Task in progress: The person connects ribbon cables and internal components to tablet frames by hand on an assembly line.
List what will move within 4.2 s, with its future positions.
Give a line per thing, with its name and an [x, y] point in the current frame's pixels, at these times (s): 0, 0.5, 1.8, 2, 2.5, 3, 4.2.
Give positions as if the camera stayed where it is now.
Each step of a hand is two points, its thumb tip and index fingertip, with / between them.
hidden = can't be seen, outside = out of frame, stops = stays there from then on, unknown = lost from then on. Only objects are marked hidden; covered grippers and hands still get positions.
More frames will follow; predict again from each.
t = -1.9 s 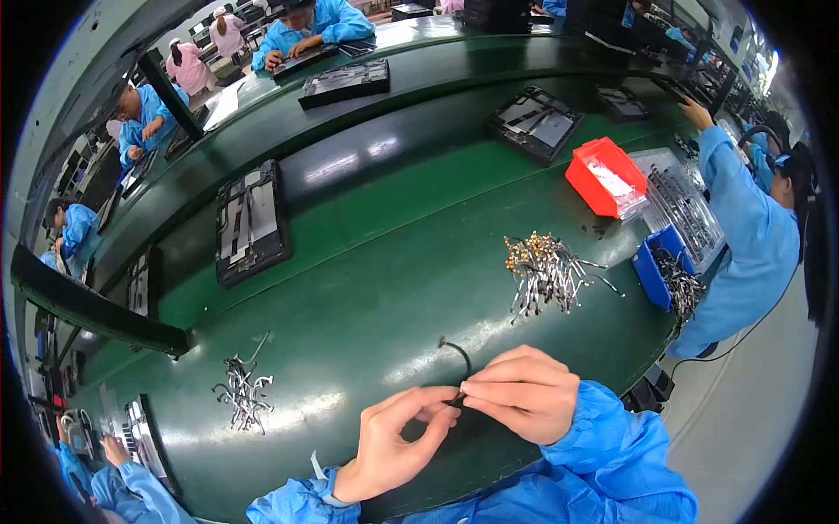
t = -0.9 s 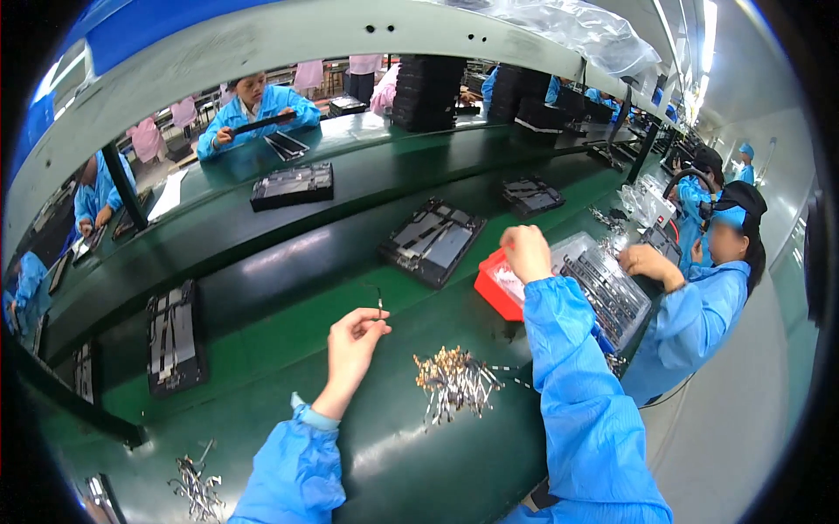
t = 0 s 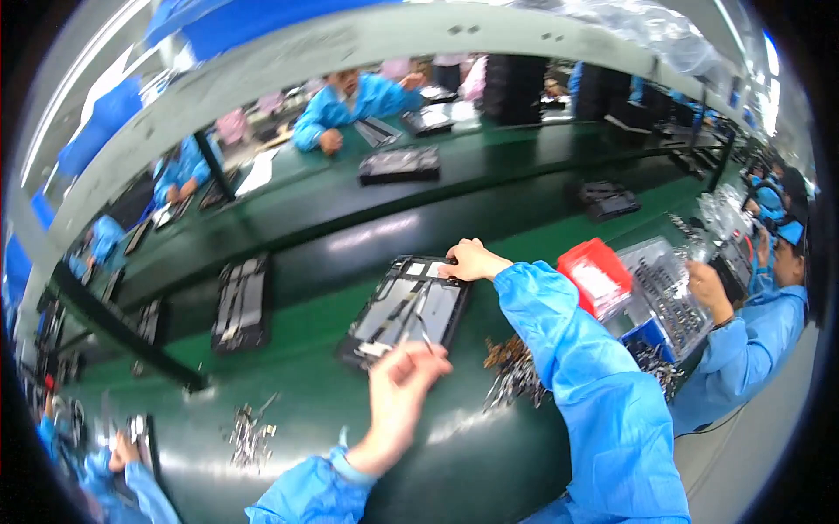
open black tablet frame: [406, 312] [410, 432] stops
curved black ribbon cable: [423, 331] [438, 507] [377, 438] [377, 442] [373, 447] [375, 449] [376, 442]
left hand: [439, 362]/[440, 355] outside [353, 473]/[358, 458] [353, 474]/[358, 460] [352, 469]/[360, 459] [387, 482]/[390, 472] [387, 475]/[381, 469]
right hand: [438, 277]/[452, 266] [468, 487]/[433, 486] [373, 448]/[368, 431] [372, 451]/[368, 433] [369, 452]/[366, 437] [376, 443]/[368, 435] [381, 425]/[376, 417]

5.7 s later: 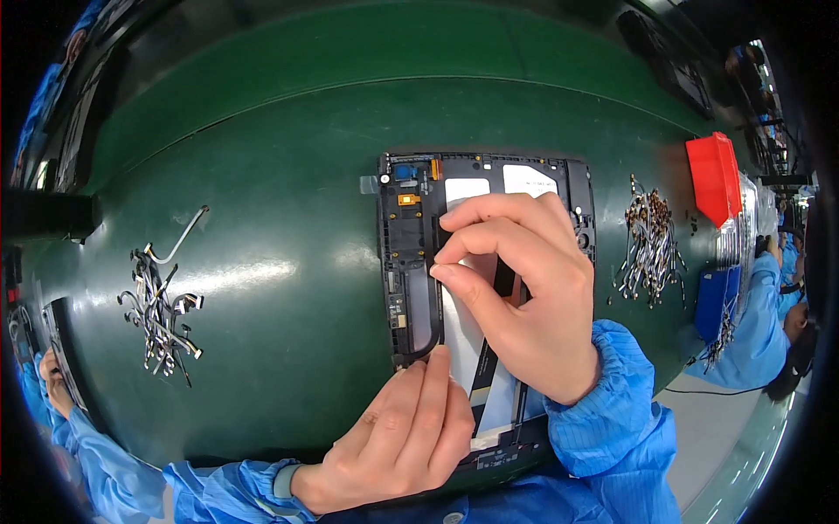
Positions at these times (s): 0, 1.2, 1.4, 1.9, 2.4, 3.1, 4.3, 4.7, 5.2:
open black tablet frame: [488, 308] [488, 308] [488, 308] [496, 314] [371, 48] hidden hidden hidden hidden
open black tablet frame: [672, 37] [672, 37] [672, 37] [672, 37] [672, 37] [672, 37] [672, 37] [672, 37] [606, 19]
curved black ribbon cable: [437, 327] [440, 347] [440, 347] [440, 347] hidden hidden hidden hidden hidden
curved black ribbon cable: hidden hidden hidden hidden hidden [400, 286] [482, 324] [475, 295] [503, 306]
left hand: [457, 416]/[438, 379] [484, 491]/[479, 464] [491, 501]/[485, 470] [426, 446]/[428, 398] [200, 218]/[189, 196] [405, 319]/[409, 304] [463, 359]/[484, 332] [458, 351]/[476, 328] [458, 357]/[478, 337]
right hand: [451, 272]/[453, 260] [492, 372]/[447, 349] [486, 387]/[451, 359] [587, 385]/[632, 312] [495, 68]/[510, 28] [535, 290]/[518, 275] [511, 340]/[515, 334] [722, 193]/[722, 186] [644, 56]/[658, 59]

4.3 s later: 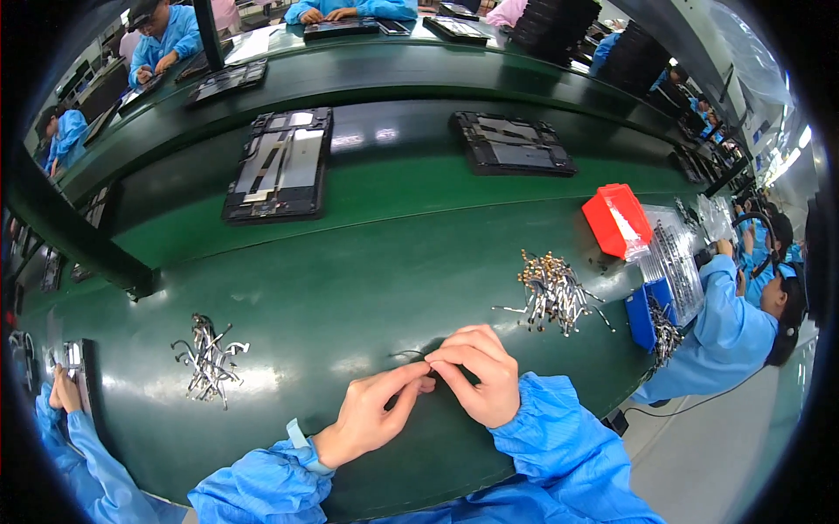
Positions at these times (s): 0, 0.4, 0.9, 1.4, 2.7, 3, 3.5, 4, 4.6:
open black tablet frame: [514, 143] [514, 143] [493, 143] [459, 134] [435, 389] stops
curved black ribbon cable: [419, 355] [416, 345] [439, 353] [446, 359] [417, 469] [407, 410] [403, 415] [404, 417] [413, 420]
left hand: [415, 384]/[425, 364] [413, 382]/[422, 366] [415, 389]/[427, 374] [420, 397]/[430, 384] [397, 490]/[394, 472] [375, 466]/[379, 447] [380, 456]/[380, 437] [381, 457]/[379, 439] [427, 459]/[422, 449]
right hand: [438, 360]/[435, 353] [628, 229]/[627, 224] [539, 153]/[557, 147] [516, 118]/[511, 127] [435, 456]/[410, 446] [399, 392]/[391, 384] [396, 395]/[389, 386] [399, 403]/[388, 389] [409, 399]/[397, 387]

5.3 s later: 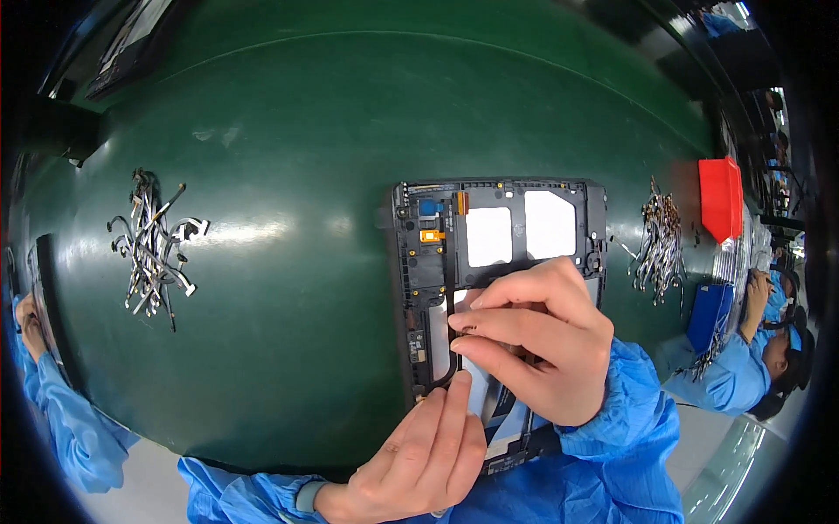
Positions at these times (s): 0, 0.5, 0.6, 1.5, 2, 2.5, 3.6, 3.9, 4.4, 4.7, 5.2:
open black tablet frame: [498, 321] [498, 321] [498, 321] [498, 321] [498, 321] [501, 322] outside stops
curved black ribbon cable: hidden hidden hidden hidden hidden hidden [248, 232] [522, 295] [539, 370] [530, 368] [494, 251]
left hand: [470, 419]/[460, 412] [479, 412]/[465, 404] [480, 415]/[465, 405] [464, 419]/[456, 410] [460, 472]/[458, 462] [180, 291]/[163, 250] [203, 223]/[226, 187] [441, 307]/[461, 248] [520, 402]/[526, 377] [514, 396]/[524, 373] [453, 359]/[498, 300]
right hand: [469, 345]/[466, 326] [468, 337]/[459, 326] [468, 339]/[459, 324] [503, 396]/[478, 354] [528, 420]/[500, 395] [503, 464]/[501, 439] [330, 283]/[291, 210] [549, 257]/[526, 236] [546, 399]/[564, 386] [547, 371]/[553, 365] [530, 13]/[507, 15]

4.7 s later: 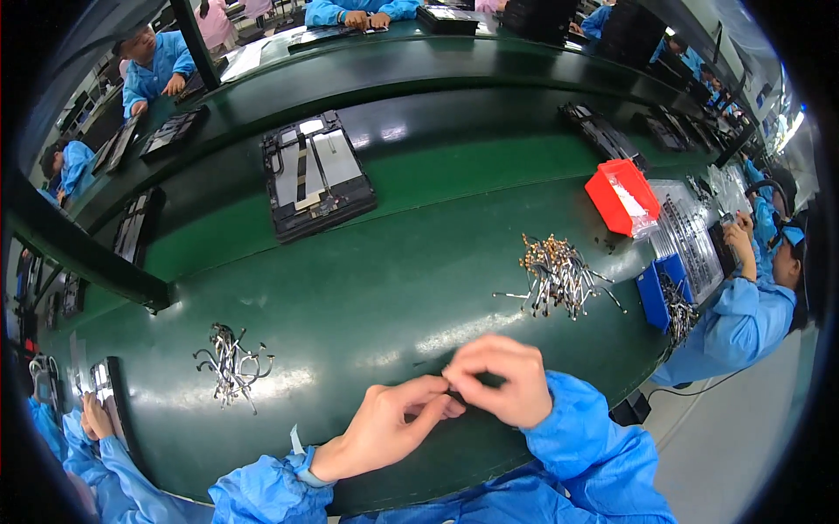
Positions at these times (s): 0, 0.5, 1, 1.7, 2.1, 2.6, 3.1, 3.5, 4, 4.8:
open black tablet frame: [602, 135] [602, 135] [602, 135] [602, 135] [599, 143] [589, 79] [459, 357] [438, 353] [417, 422] [423, 390]
curved black ribbon cable: [446, 380] [391, 323] [434, 366] [433, 361] [431, 366] [425, 358] [403, 409] [383, 450] [404, 441] [411, 447]
left hand: [444, 400]/[452, 388] [391, 377]/[403, 344] [430, 403]/[445, 378] [428, 393]/[438, 381] [430, 393]/[435, 383] [421, 392]/[427, 383] [401, 501]/[410, 490] [394, 482]/[401, 470] [415, 457]/[425, 450] [414, 501]/[414, 484]
right hand: [453, 377]/[454, 373] [377, 212]/[371, 216] [454, 388]/[455, 374] [632, 195]/[629, 186] [628, 165]/[640, 174] [619, 68]/[619, 64] [464, 285]/[429, 252] [539, 346]/[565, 294] [528, 391]/[525, 339] [421, 441]/[414, 435]

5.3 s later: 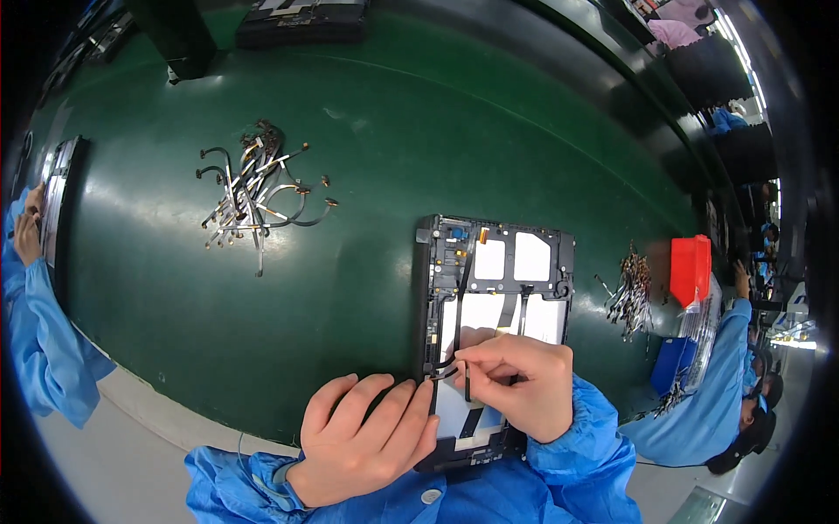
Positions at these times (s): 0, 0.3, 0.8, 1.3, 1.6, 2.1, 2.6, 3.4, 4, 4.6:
curved black ribbon cable: [456, 371] [453, 369] [450, 373] [448, 371] [444, 364] [449, 352] [450, 348] [452, 345] [452, 341] [451, 338]
left hand: [421, 417]/[424, 390] [422, 415]/[422, 392] [402, 410]/[414, 392] [445, 425]/[458, 406] [446, 417]/[453, 400] [454, 403]/[444, 404] [452, 402]/[441, 404] [456, 397]/[449, 396] stops
right hand: [464, 370]/[463, 354] [462, 374]/[462, 355] [460, 375]/[460, 357] [457, 375]/[458, 358] [461, 360]/[466, 343] [468, 343]/[468, 326] [467, 337]/[469, 323] [476, 368]/[471, 319] [464, 317]/[474, 298] [459, 305]/[469, 292]

